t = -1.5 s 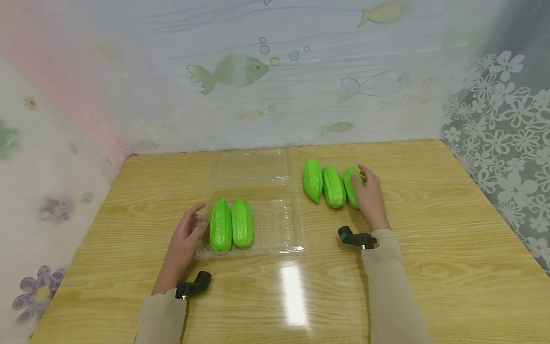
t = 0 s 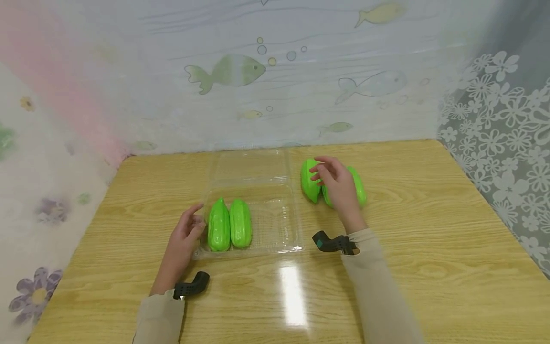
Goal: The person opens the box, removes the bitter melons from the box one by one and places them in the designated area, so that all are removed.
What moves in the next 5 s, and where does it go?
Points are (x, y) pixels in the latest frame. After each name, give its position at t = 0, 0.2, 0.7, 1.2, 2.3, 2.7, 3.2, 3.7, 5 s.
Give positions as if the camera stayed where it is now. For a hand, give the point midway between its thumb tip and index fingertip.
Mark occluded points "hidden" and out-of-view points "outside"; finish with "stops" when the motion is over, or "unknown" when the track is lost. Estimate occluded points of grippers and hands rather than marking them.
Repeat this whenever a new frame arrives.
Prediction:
green bitter melon: (241, 224) (241, 224) (241, 224) (241, 224) (243, 236) (244, 236) (248, 229) (250, 227) (252, 223)
left hand: (200, 213) (200, 215) (200, 216) (200, 217) (201, 228) stops
right hand: (314, 162) (302, 167) (274, 177) (259, 192) (240, 230) (238, 237) (240, 239) (252, 231) (254, 219)

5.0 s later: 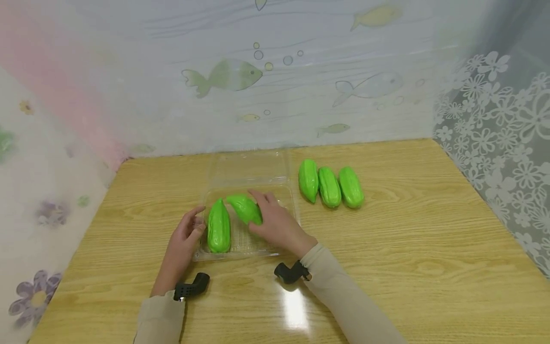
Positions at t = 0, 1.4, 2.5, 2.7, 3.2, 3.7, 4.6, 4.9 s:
green bitter melon: (246, 209) (255, 197) (282, 180) (289, 177) (308, 169) (328, 165) (350, 169) (356, 171)
right hand: (247, 206) (248, 196) (274, 175) (281, 171) (302, 162) (325, 156) (354, 157) (359, 159)

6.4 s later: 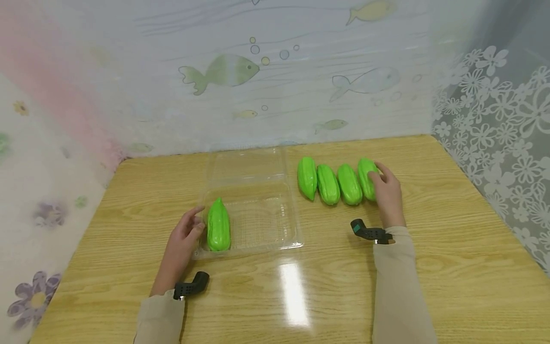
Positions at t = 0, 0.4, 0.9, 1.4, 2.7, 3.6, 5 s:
green bitter melon: (370, 180) (366, 181) (363, 183) (361, 184) stops
right hand: (372, 165) (370, 167) (365, 170) (362, 171) (363, 171) (372, 161) (282, 172)

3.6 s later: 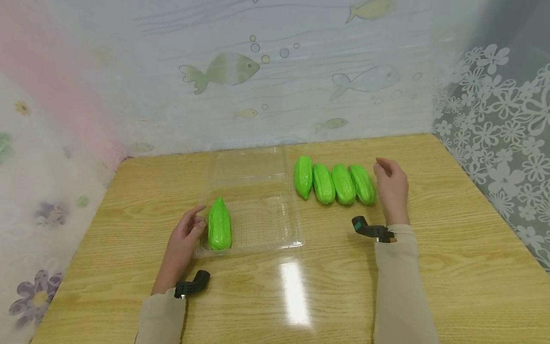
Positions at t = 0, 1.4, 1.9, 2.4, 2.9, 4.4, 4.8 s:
green bitter melon: (219, 226) (219, 226) (219, 226) (219, 226) (218, 228) (225, 213) (235, 205)
right hand: (374, 159) (284, 171) (249, 191) (225, 214) (218, 227) (222, 223) (233, 215)

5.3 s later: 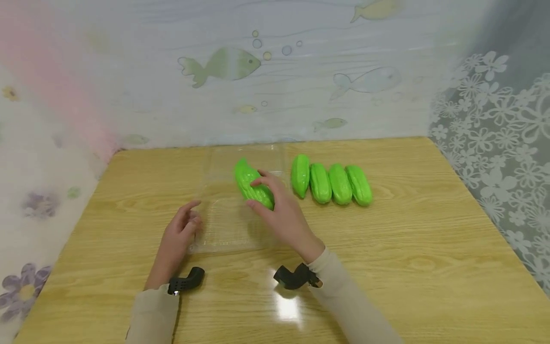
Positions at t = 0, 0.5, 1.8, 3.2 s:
green bitter melon: (254, 185) (293, 166) (374, 161) (377, 180)
right hand: (248, 193) (290, 168) (375, 157) (381, 175)

